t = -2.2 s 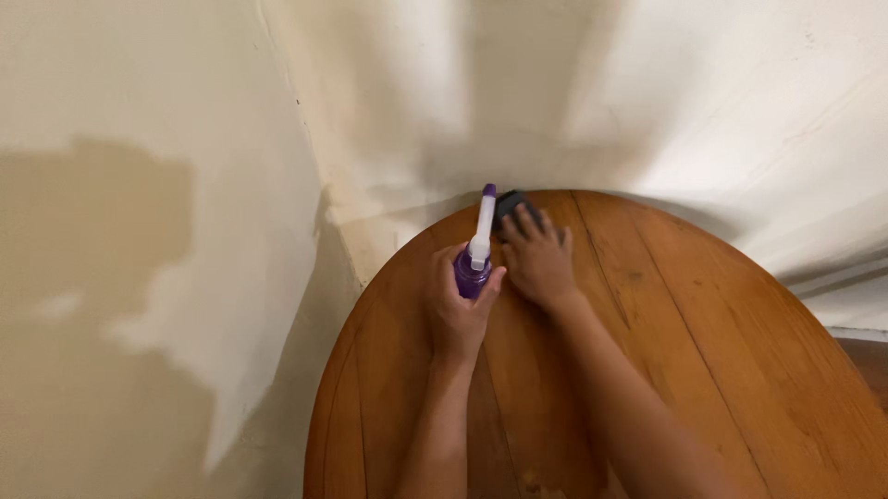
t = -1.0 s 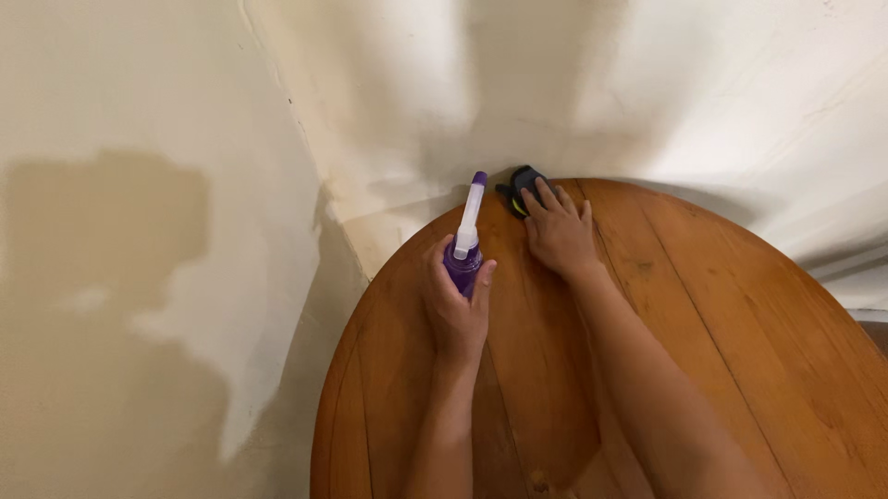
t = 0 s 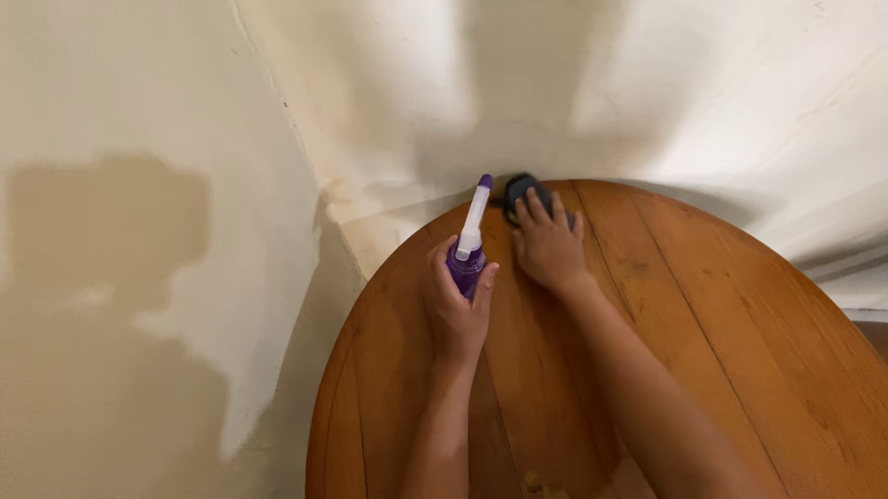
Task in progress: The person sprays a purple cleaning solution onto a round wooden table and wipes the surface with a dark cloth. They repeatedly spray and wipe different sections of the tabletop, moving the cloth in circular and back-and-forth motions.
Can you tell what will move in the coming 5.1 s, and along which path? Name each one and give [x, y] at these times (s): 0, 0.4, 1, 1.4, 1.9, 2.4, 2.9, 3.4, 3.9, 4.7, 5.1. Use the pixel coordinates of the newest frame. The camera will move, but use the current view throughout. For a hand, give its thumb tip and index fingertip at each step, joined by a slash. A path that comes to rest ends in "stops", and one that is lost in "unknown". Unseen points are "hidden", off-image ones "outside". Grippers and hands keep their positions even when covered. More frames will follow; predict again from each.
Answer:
dark cleaning cloth with yellow-green patch: [526, 200] [529, 198] [514, 212] [516, 205] [513, 209] [514, 209] [505, 217] [491, 223] [475, 213] [507, 230] [521, 252]
right hand: [516, 237]/[517, 201] [521, 233]/[521, 197] [508, 246]/[504, 213] [506, 241]/[503, 208] [509, 245]/[505, 211] [508, 248]/[503, 214] [501, 256]/[492, 222] [497, 258]/[485, 224] [497, 249]/[482, 219] [514, 261]/[499, 229] [531, 289]/[517, 256]

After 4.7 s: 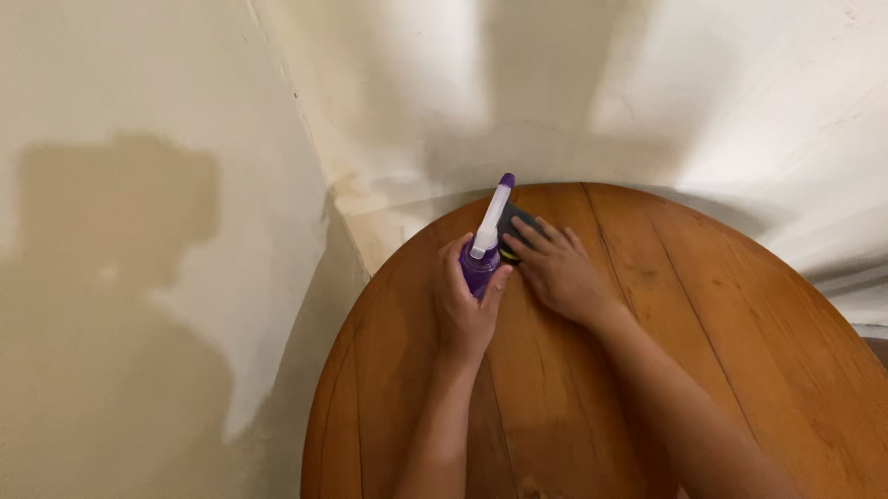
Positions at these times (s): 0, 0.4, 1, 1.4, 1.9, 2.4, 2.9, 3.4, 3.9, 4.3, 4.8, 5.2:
purple spray bottle with white trigger head: [481, 252] [482, 252] [526, 339] [548, 444] outside [586, 392] [540, 302] stops
dark cleaning cloth with yellow-green patch: [519, 231] [532, 254] [553, 314] [616, 373] [676, 436] [687, 330] [656, 263] [643, 243] [639, 213] [640, 197] [605, 210] [607, 210]
left hand: [508, 267]/[470, 236] [504, 270]/[473, 238] [557, 364]/[495, 293] [590, 465]/[571, 405] outside [638, 389]/[599, 346] [586, 314]/[517, 274] [629, 323]/[598, 280] [637, 307]/[602, 268] [636, 309]/[604, 271] [652, 299]/[628, 259] [631, 261]/[592, 205]
right hand: [524, 263]/[511, 230] [540, 293]/[528, 258] [568, 346]/[545, 321] [655, 363]/[616, 342] [732, 437]/[674, 391] [728, 327]/[686, 295] [653, 284]/[659, 254] [635, 279]/[638, 243] [626, 250]/[628, 215] [628, 231]/[628, 199] [602, 247]/[600, 215] [604, 244]/[600, 212]

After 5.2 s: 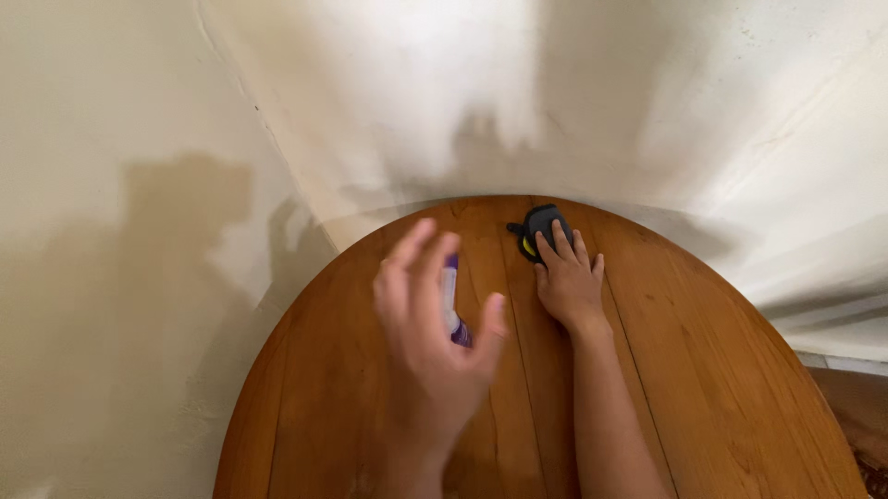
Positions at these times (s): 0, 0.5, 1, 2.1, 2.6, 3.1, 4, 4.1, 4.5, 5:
purple spray bottle with white trigger head: [452, 322] [455, 316] [457, 283] [465, 259] [469, 258] [470, 270] [469, 270] [469, 268] [449, 266] [449, 263]
dark cleaning cloth with yellow-green patch: [545, 233] [548, 227] [527, 229] [566, 221] [523, 237] [548, 229] [560, 217] [561, 222] [566, 217] [550, 223]
left hand: [490, 297]/[448, 242] [484, 316]/[472, 280] [495, 298]/[444, 266] [478, 289]/[435, 257] [481, 292]/[439, 256] [497, 298]/[445, 263] [496, 293]/[448, 261] [496, 292]/[447, 258] [481, 286]/[423, 257] [480, 284]/[424, 255]
right hand: [540, 267]/[540, 235] [539, 262]/[536, 232] [533, 265]/[528, 232] [549, 255]/[555, 222] [525, 271]/[521, 237] [549, 266]/[548, 229] [553, 256]/[553, 220] [546, 261]/[552, 225] [553, 255]/[556, 220] [535, 263]/[537, 227]

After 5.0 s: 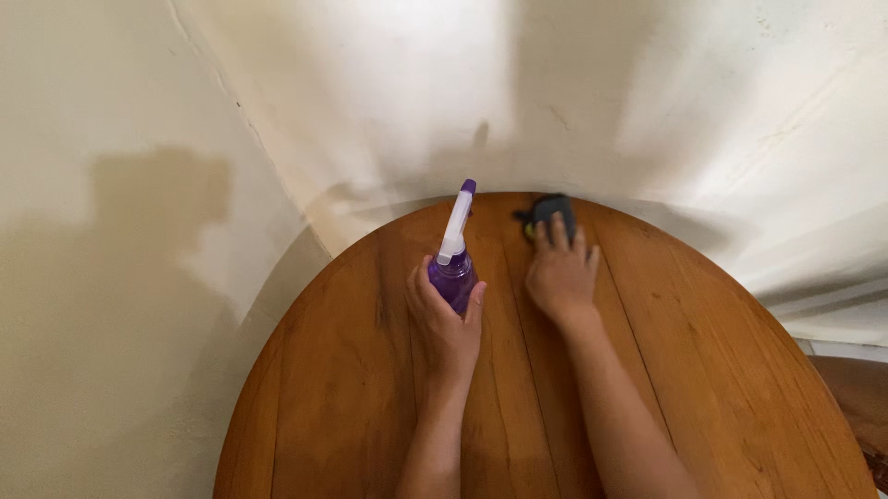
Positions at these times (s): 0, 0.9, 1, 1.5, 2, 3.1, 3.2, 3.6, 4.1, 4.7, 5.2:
purple spray bottle with white trigger head: [451, 265] [454, 266] [452, 263] [450, 266] [454, 265] [442, 272] [434, 272] [412, 267] [405, 270] stops
dark cleaning cloth with yellow-green patch: [549, 219] [526, 226] [498, 236] [509, 229] [519, 207] [502, 235] [503, 236] [498, 230] [440, 212] [450, 207] [443, 216]
left hand: [483, 285]/[425, 257] [484, 285]/[428, 255] [483, 284]/[427, 256] [483, 286]/[427, 258] [484, 287]/[429, 257] [474, 296]/[418, 265] [465, 299]/[409, 266] [441, 294]/[386, 262] [434, 295]/[378, 262] stops
right hand: [536, 261]/[536, 224] [516, 268]/[514, 230] [507, 274]/[498, 238] [522, 261]/[513, 229] [511, 243]/[506, 209] [504, 272]/[500, 239] [504, 274]/[500, 241] [495, 269]/[495, 232] [447, 241]/[441, 211] [441, 238]/[442, 205] [437, 258]/[433, 220]

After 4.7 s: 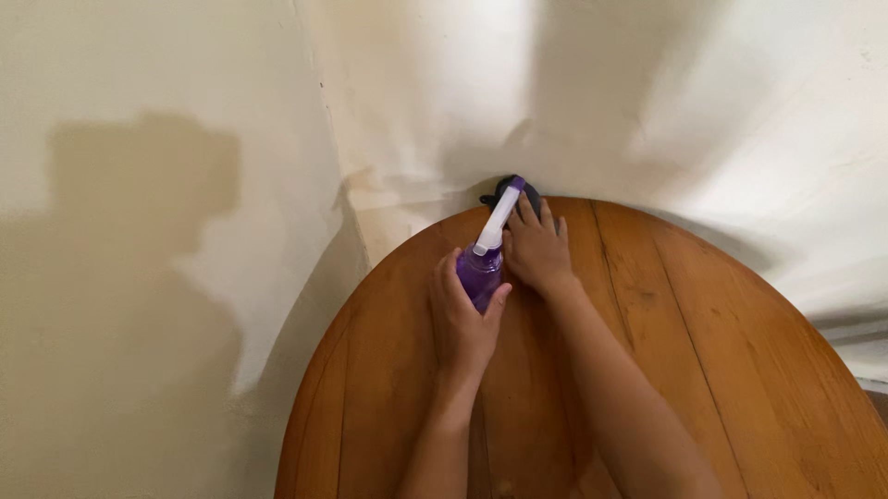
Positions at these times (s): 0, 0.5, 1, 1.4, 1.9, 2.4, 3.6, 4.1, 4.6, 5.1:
dark cleaning cloth with yellow-green patch: [516, 202] [510, 210] [522, 212] [527, 212] [509, 217] [520, 210] [547, 207] [531, 212] [532, 201] [532, 214]
right hand: [505, 232]/[508, 200] [501, 251]/[499, 213] [503, 246]/[510, 212] [512, 248]/[515, 214] [505, 256]/[502, 220] [516, 245]/[516, 210] [541, 240]/[541, 206] [517, 247]/[514, 216] [533, 235]/[523, 206] [523, 248]/[521, 215]

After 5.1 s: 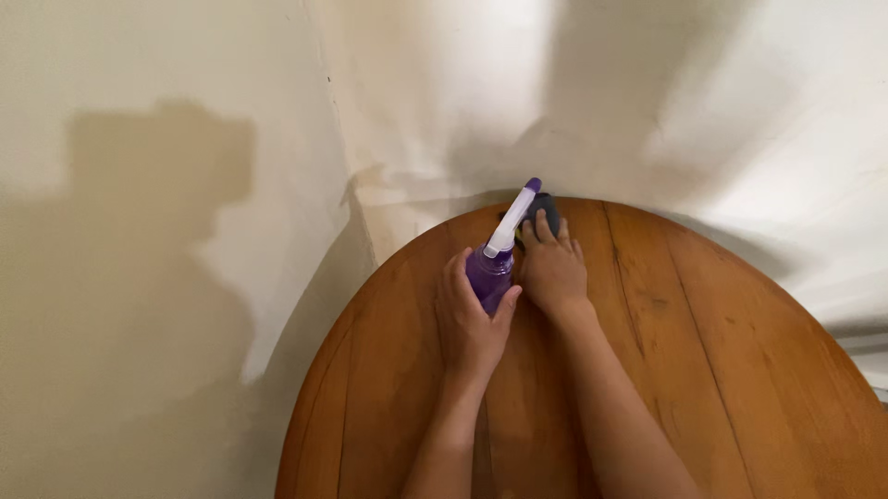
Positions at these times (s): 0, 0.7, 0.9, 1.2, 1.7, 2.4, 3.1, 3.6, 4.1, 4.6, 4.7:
purple spray bottle with white trigger head: [491, 261] [488, 261] [493, 263] [491, 259] [492, 260] [492, 256] [593, 254] [593, 256] [596, 251] stops
dark cleaning cloth with yellow-green patch: [538, 218] [533, 221] [547, 214] [538, 206] [542, 220] [525, 239] [508, 216] [505, 210] [502, 216] [508, 226] [513, 220]
left hand: [519, 289]/[465, 249] [517, 288]/[463, 250] [519, 290]/[467, 251] [518, 288]/[465, 250] [519, 287]/[467, 248] [520, 289]/[465, 246] [536, 215]/[508, 199] [545, 225]/[513, 193] [533, 230]/[506, 200] [535, 250]/[520, 216] [536, 244]/[527, 209]
right hand: [528, 251]/[527, 218] [525, 255]/[524, 224] [537, 245]/[535, 215] [528, 239]/[525, 210] [525, 253]/[527, 219] [533, 267]/[524, 211] [579, 231]/[578, 235] [579, 230]/[583, 235] [581, 226]/[583, 232] [584, 220]/[587, 225] [583, 221]/[586, 224]

